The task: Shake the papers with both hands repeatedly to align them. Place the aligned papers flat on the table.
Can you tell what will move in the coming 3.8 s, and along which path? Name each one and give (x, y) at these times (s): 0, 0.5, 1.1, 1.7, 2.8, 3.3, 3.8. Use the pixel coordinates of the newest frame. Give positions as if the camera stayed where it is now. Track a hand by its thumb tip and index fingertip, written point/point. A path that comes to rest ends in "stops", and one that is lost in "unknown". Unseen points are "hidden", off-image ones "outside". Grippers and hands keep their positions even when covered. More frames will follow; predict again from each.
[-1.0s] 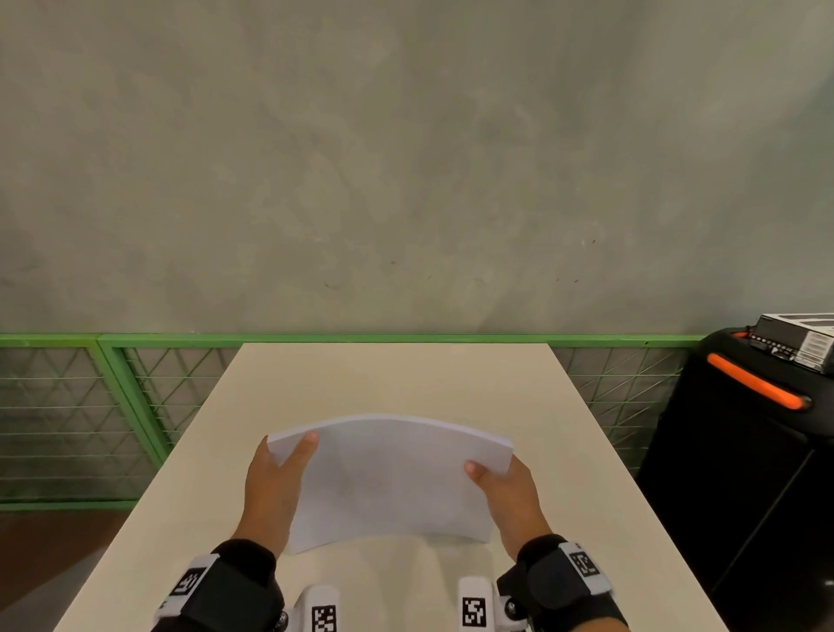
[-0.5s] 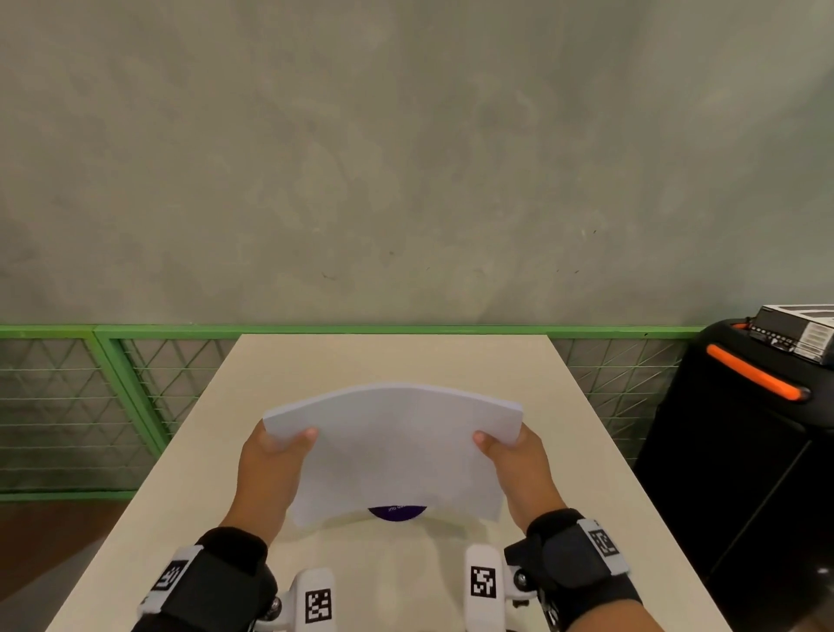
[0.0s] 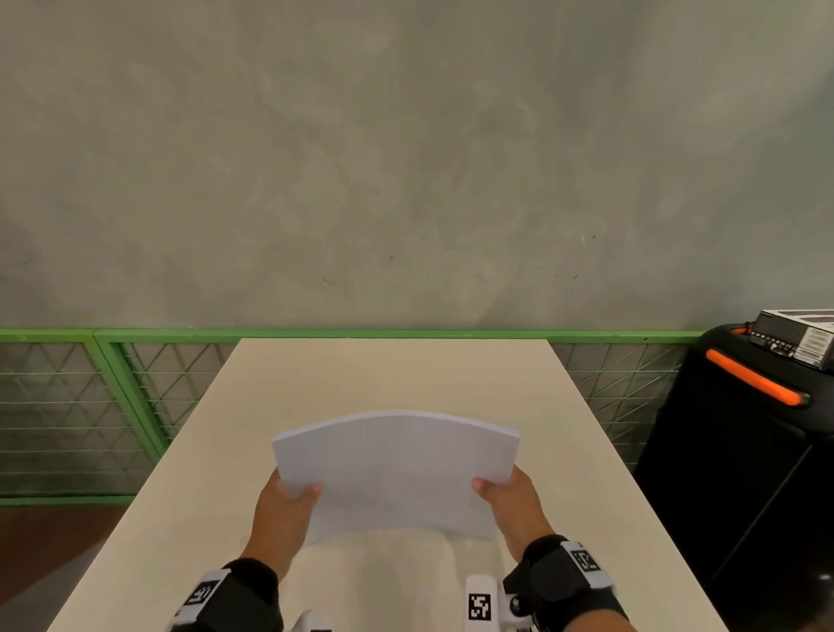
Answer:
stack of white paper: (397, 473) (399, 471) (393, 507) stops
left hand: (316, 486)/(312, 465) (302, 516)/(303, 498) (303, 528)/(300, 520) (305, 527)/(298, 513) (309, 537)/(304, 528) (309, 535)/(298, 527) (305, 542)/(284, 532)
right hand: (476, 484)/(473, 464) (490, 517)/(479, 495) (487, 522)/(484, 520) (486, 521)/(491, 513) (490, 527)/(493, 516) (491, 520)/(493, 512) (485, 527)/(494, 526)

